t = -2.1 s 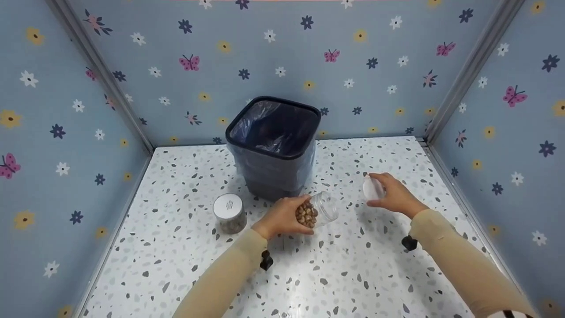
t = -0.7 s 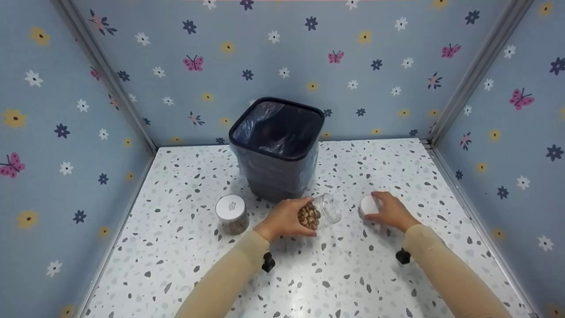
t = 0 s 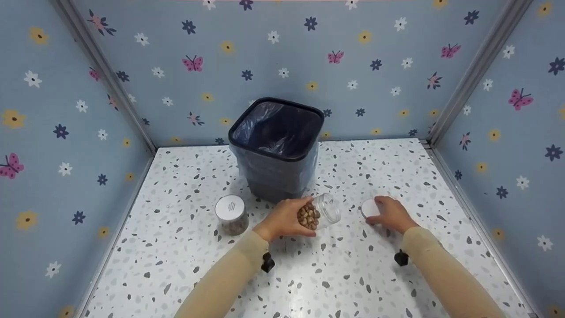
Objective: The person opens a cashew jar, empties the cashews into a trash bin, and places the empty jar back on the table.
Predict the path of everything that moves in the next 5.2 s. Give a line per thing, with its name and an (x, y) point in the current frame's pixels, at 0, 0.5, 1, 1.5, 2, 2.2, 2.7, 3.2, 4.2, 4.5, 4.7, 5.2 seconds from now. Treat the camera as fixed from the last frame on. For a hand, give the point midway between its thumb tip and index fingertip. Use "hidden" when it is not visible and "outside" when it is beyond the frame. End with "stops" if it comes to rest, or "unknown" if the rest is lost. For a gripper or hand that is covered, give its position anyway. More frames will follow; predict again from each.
clear plastic jar: (319, 213) (318, 212) (317, 211) (314, 210) (308, 209) (306, 208) (299, 208) (295, 208) (290, 206) (289, 206) (288, 205) (284, 206)
cashews: (309, 216) (307, 216) (306, 215) (303, 214) (298, 212) (295, 212) (288, 212) (285, 211) (279, 210) (278, 210) (277, 210) (273, 211)
left hand: (308, 211) (307, 210) (307, 209) (304, 209) (300, 208) (297, 207) (291, 208) (287, 206) (282, 206) stops
right hand: (364, 204) (364, 205) (364, 205) (364, 205) (364, 205) (364, 205) (363, 205) (363, 204) (363, 191) (360, 186) (358, 183) (352, 177)

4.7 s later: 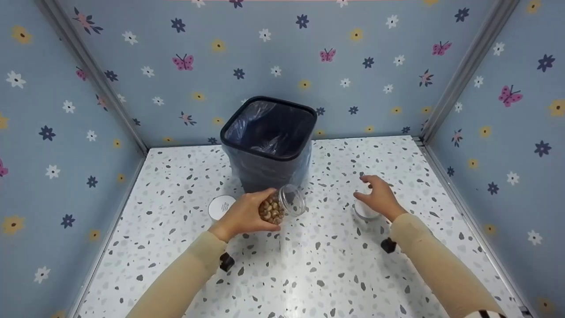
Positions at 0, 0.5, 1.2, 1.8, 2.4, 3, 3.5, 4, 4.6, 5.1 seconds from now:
clear plastic jar: (282, 205) (277, 205) (271, 204) (265, 203) (258, 201) (254, 200) (249, 199) (250, 199) (247, 197) (245, 195)
cashews: (270, 209) (267, 211) (261, 209) (254, 208) (248, 207) (243, 206) (239, 206) (239, 206) (236, 204) (233, 202)
left hand: (274, 205) (272, 208) (267, 206) (260, 205) (252, 204) (248, 202) (243, 200) (244, 200) (242, 198) (240, 195)
right hand: (351, 181) (345, 175) (337, 165) (326, 156) (319, 145) (313, 132) (306, 125) stops

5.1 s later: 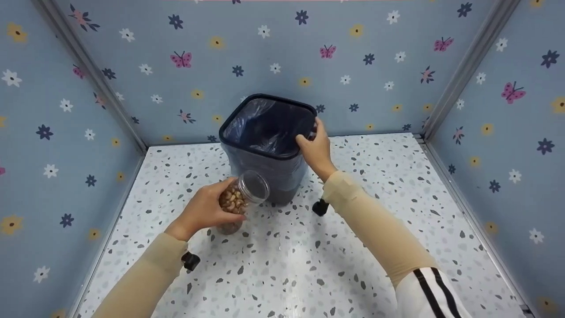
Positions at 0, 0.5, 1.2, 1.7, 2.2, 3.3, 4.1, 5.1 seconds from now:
clear plastic jar: (244, 193) (241, 186) (235, 177) (233, 167) (232, 156) (233, 134) (233, 123) (231, 116)
cashews: (232, 201) (230, 193) (223, 184) (221, 175) (221, 164) (224, 141) (222, 130) (220, 123)
left hand: (239, 194) (236, 187) (229, 178) (227, 170) (226, 159) (227, 137) (223, 125) (221, 119)

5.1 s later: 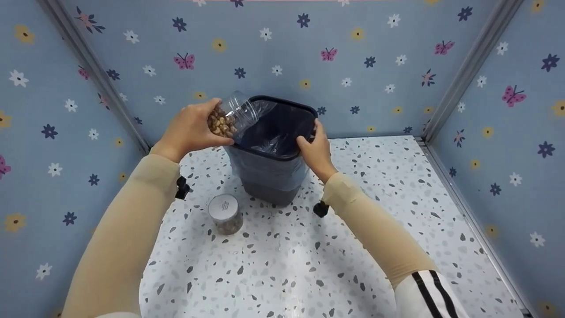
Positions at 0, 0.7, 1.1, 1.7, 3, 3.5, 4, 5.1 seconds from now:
clear plastic jar: (232, 117) (236, 116) (238, 117) (239, 119) (242, 121) stops
cashews: (222, 124) (226, 122) (228, 123) (232, 124) (242, 127) stops
left hand: (223, 120) (224, 114) (224, 114) (227, 114) (232, 116) stops

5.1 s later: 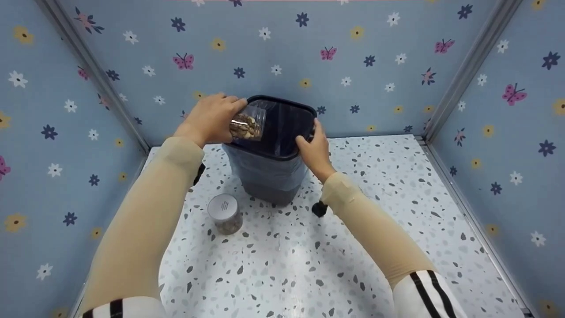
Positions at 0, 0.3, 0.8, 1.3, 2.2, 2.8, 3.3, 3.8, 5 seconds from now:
cashews: (244, 127) (243, 126) (244, 126) (245, 125) (245, 127) (245, 127) (246, 128) (246, 130) (252, 136)

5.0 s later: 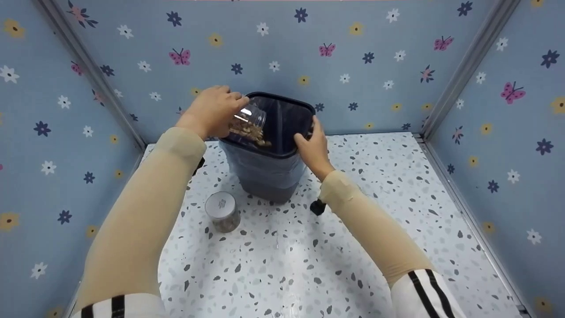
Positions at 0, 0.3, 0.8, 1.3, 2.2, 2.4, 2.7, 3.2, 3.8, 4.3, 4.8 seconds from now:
cashews: (250, 133) (247, 132) (243, 129) (240, 127) (242, 128) (239, 131) hidden hidden hidden hidden hidden

